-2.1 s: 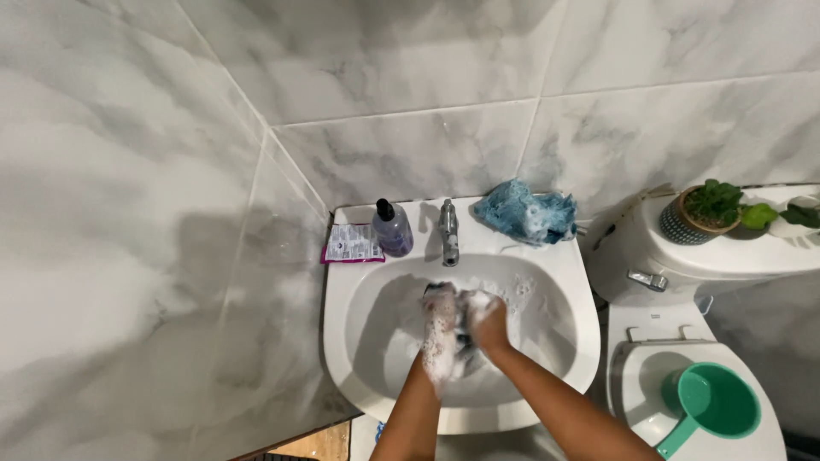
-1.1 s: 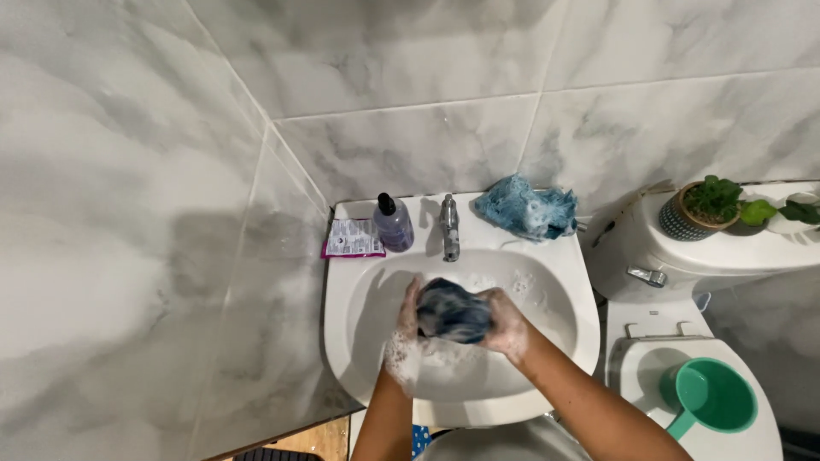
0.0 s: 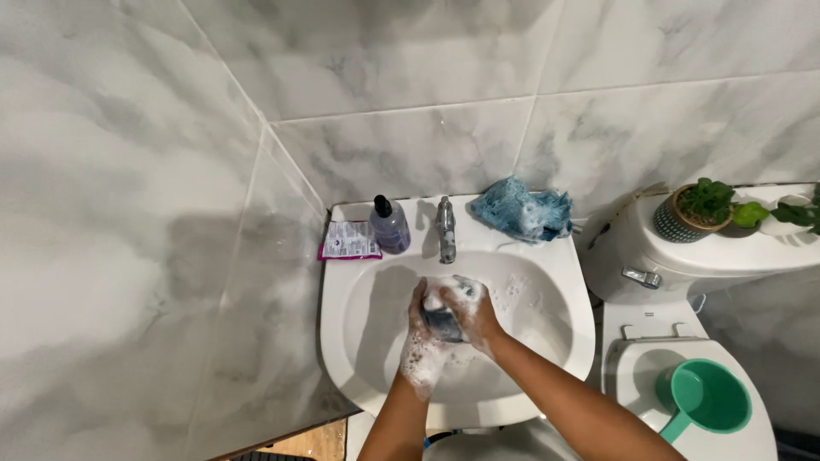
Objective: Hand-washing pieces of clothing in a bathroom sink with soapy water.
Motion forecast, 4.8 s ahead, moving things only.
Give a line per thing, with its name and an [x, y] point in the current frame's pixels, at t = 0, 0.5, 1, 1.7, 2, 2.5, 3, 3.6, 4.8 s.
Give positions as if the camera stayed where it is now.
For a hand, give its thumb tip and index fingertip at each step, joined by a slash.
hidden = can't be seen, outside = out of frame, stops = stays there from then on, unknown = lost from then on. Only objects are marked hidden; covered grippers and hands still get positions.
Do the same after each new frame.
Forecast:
dark blue garment: [447, 314] [444, 309] [449, 336] [475, 321] [509, 258] [513, 207] [523, 213] stops
light grey garment: hidden hidden hidden hidden hidden [434, 296] [473, 302] [439, 323] [455, 296]
left hand: [418, 281]/[439, 286] [447, 296]/[456, 293] [473, 324]/[468, 317] [465, 292]/[469, 307] [467, 272]/[481, 274] [422, 304]/[409, 307] [482, 302]/[470, 295] [446, 288]/[449, 298] [441, 295]/[452, 281]
right hand: [430, 288]/[439, 295] [430, 347]/[431, 338] [452, 375]/[442, 375] [482, 307]/[487, 302] [517, 243]/[532, 214] [503, 242]/[519, 196] [489, 286]/[490, 281] [440, 330]/[436, 318] [455, 311]/[460, 274]

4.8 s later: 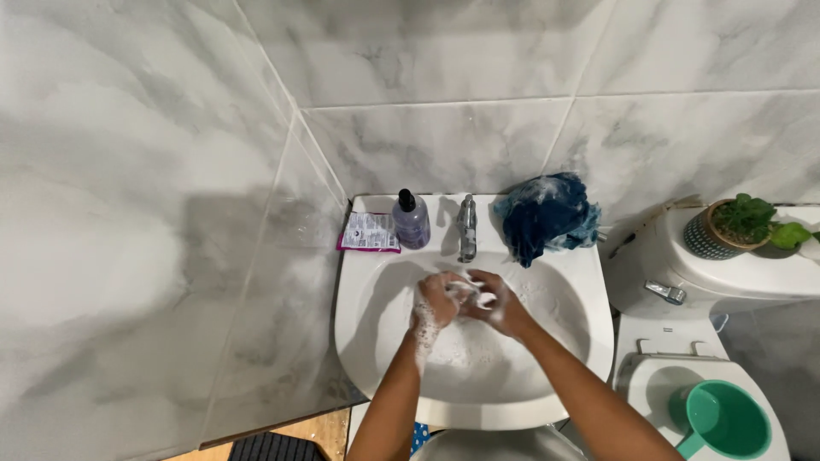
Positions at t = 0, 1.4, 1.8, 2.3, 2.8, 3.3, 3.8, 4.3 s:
light grey garment: [466, 296] [472, 322] [464, 316] [455, 328] [474, 328] [477, 304] [471, 303] [460, 309]
left hand: [453, 294]/[464, 280] [448, 306]/[447, 305] [461, 290]/[459, 293] [421, 324]/[432, 329] [462, 298]/[474, 290] [462, 275]/[468, 294] [478, 302]/[466, 284] [466, 283]/[476, 296]
right hand: [465, 312]/[472, 275] [506, 322]/[504, 312] [465, 324]/[469, 308] [464, 276]/[472, 289] [466, 274]/[464, 295] [510, 273]/[486, 293] [447, 303]/[455, 318] [445, 307]/[448, 306]

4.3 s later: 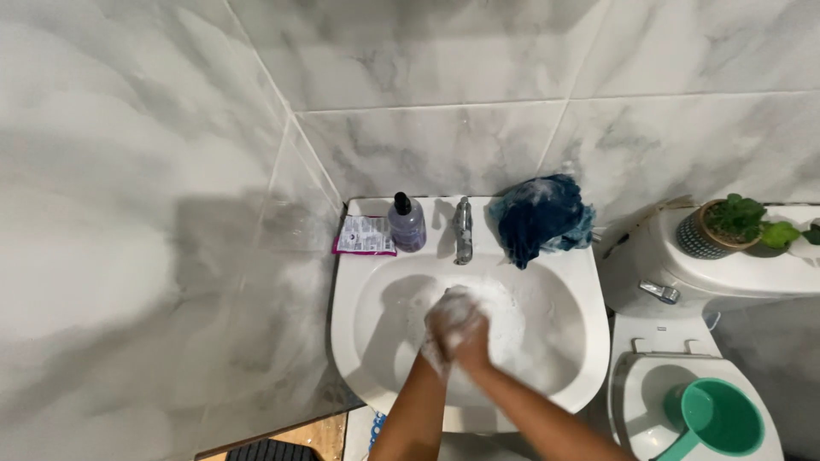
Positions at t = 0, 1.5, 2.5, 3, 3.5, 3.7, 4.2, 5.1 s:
light grey garment: [455, 311] [464, 311] [460, 314] [474, 318] [455, 316] [458, 315] [479, 316] [464, 326]
left hand: [460, 285]/[470, 297] [437, 353]/[436, 331] [406, 316]/[405, 324] [430, 347]/[426, 352] [433, 300]/[446, 283] [434, 294]/[443, 291] [488, 307]/[487, 310] [482, 302]/[481, 308]
right hand: [439, 310]/[443, 309] [497, 341]/[490, 323] [503, 336]/[497, 306] [510, 361]/[503, 341] [485, 322]/[485, 304] [453, 329]/[457, 312] [490, 307]/[493, 294] [452, 303]/[461, 323]

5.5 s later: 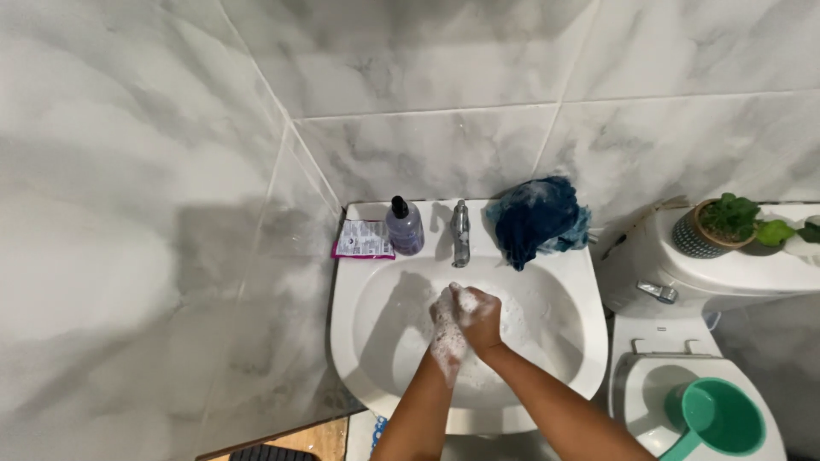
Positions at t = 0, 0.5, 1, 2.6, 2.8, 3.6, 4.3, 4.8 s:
light grey garment: [459, 307] [466, 312] [467, 314] [474, 327] [461, 305] [452, 314] [450, 315] [476, 320]
left hand: [463, 282]/[471, 297] [431, 285]/[425, 282] [428, 291]/[420, 275] [468, 321]/[474, 305] [452, 284]/[451, 293] [459, 296]/[458, 298] [449, 322]/[450, 303] [473, 293]/[477, 298]
right hand: [455, 292]/[457, 302] [501, 301]/[502, 297] [513, 292]/[511, 284] [473, 266]/[469, 289] [470, 320]/[469, 304] [423, 341]/[439, 317] [469, 291]/[471, 274] [456, 284]/[467, 295]

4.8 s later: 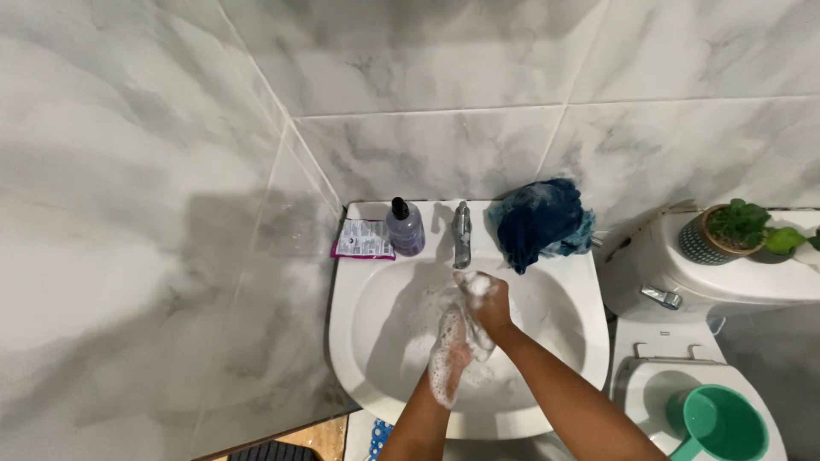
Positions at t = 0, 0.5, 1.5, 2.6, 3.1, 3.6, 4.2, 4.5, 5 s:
light grey garment: [475, 323] [472, 307] [451, 322] [461, 311] [472, 327] [468, 314] [481, 321] [462, 295] [451, 308]
left hand: [473, 296]/[476, 301] [447, 290]/[452, 292] [474, 294]/[483, 289] [411, 265]/[432, 285] [441, 309]/[446, 310] [458, 291]/[462, 295] [473, 302]/[472, 299] [416, 273]/[428, 275] [429, 299]/[447, 289]
right hand: [455, 285]/[467, 297] [472, 303]/[477, 286] [431, 323]/[442, 328] [479, 310]/[490, 318] [445, 299]/[445, 311] [453, 292]/[460, 306] [480, 306]/[492, 305] [502, 292]/[502, 282] [432, 297]/[437, 305]

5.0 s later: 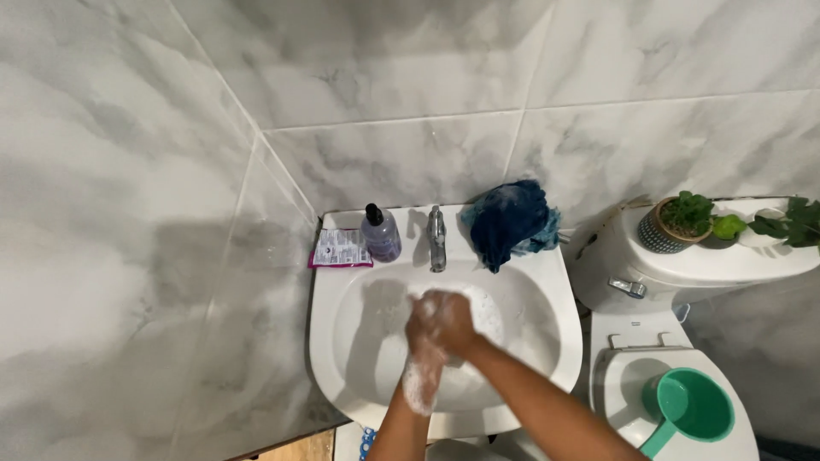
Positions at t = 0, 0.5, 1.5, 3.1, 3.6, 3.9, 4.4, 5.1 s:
light grey garment: [432, 314] [443, 322] [432, 309] [436, 308] [515, 175] [512, 188] [505, 174] [494, 179]
left hand: [410, 306]/[427, 296] [448, 323]/[433, 292] [403, 281]/[409, 281] [425, 309]/[430, 309] [439, 346]/[433, 329] [457, 352]/[449, 336] [462, 337]/[441, 330] [457, 338]/[441, 333]
right hand: [413, 303]/[417, 311] [431, 291]/[436, 299] [430, 301]/[436, 286] [428, 290]/[434, 302] [493, 193]/[510, 181] [504, 212]/[505, 194] [500, 190]/[492, 181] [496, 196]/[484, 178]

